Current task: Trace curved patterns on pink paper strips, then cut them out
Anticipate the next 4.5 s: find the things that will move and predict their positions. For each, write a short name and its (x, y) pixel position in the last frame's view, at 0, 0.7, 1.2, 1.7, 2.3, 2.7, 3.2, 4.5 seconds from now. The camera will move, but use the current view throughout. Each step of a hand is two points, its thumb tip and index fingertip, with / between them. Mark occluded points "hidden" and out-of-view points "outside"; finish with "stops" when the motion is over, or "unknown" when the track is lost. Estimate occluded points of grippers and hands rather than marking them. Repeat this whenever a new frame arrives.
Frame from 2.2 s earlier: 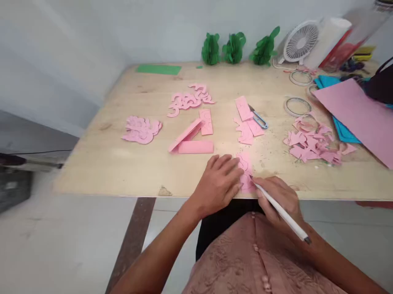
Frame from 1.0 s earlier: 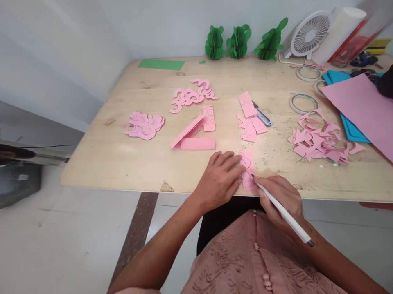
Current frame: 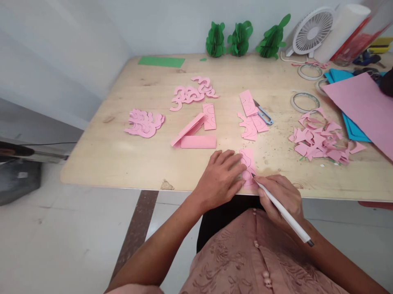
white pen with dark tip: (282, 209) (293, 206) (287, 204) (284, 204) (285, 205) (286, 206) (285, 205) (297, 208)
right hand: (262, 189)/(254, 180) (266, 190)/(259, 181) (260, 191)/(255, 192) (257, 192)/(253, 192) (258, 192)/(254, 192) (260, 193)/(256, 193) (259, 193)/(254, 193) (267, 192)/(261, 188)

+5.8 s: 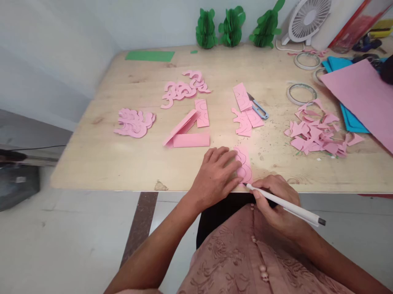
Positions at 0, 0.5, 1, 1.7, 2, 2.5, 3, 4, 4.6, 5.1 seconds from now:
right hand: (257, 191)/(252, 190) (257, 191)/(251, 191) (258, 190)/(253, 191) (261, 190)/(256, 190) (262, 188)/(257, 188) (258, 189)/(250, 182) (258, 189)/(250, 181) (255, 188)/(251, 190) (256, 187)/(252, 189) (259, 186)/(256, 187)

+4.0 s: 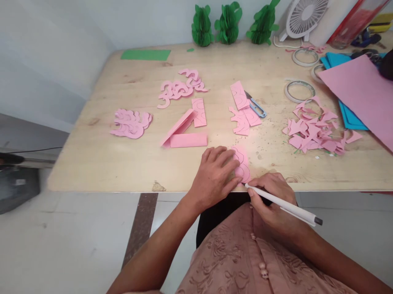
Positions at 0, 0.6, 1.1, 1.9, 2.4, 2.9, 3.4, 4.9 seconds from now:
white pen with dark tip: (282, 203) (284, 203) (289, 201) (290, 201) (288, 201) (287, 199) (288, 196) (273, 210)
right hand: (253, 187)/(249, 190) (254, 187)/(250, 189) (257, 186)/(254, 187) (258, 184)/(256, 185) (259, 183)/(256, 183) (259, 180)/(256, 180) (260, 178)/(256, 177) (253, 183)/(245, 174)

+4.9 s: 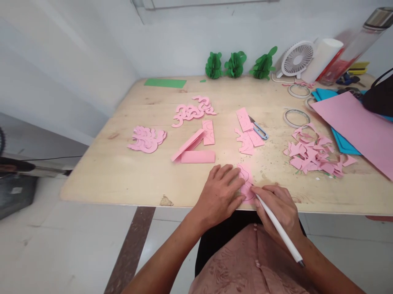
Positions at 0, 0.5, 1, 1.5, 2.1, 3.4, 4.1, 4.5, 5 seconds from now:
white pen with dark tip: (279, 228) (277, 178) (274, 172) (283, 183) (285, 186) (282, 186) (281, 186) (281, 186) (284, 197)
right hand: (258, 201)/(250, 191) (252, 172)/(250, 170) (249, 169)/(248, 169) (257, 176)/(255, 178) (258, 179)/(257, 181) (257, 180)/(255, 182) (255, 181)/(253, 183) (256, 182)/(254, 184) (256, 186)/(251, 185)

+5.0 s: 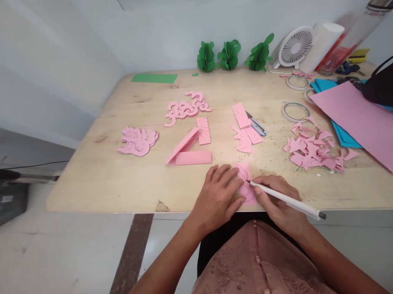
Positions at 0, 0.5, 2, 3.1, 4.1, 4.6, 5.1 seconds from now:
white pen with dark tip: (286, 198) (279, 215) (273, 219) (272, 177) (270, 180) (272, 183) (277, 188)
left hand: (242, 196)/(244, 186) (242, 198)/(244, 186) (232, 206)/(239, 184) (227, 206)/(238, 183) stops
right hand: (256, 188)/(251, 186) (256, 193)/(246, 186) (254, 193)/(242, 185) (245, 172)/(244, 172) (244, 174)/(242, 173) (247, 177)/(244, 175) (249, 180)/(248, 179)

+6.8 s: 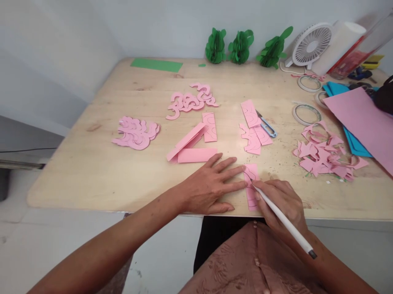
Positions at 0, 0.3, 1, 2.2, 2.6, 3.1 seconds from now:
white pen with dark tip: (284, 219) (283, 219) (289, 208) (288, 190) (289, 190) (291, 191)
right hand: (259, 195)/(253, 184) (259, 194)/(252, 185) (260, 190)/(252, 182) (256, 183)/(254, 185) (257, 183)/(255, 185) (259, 183)/(258, 185)

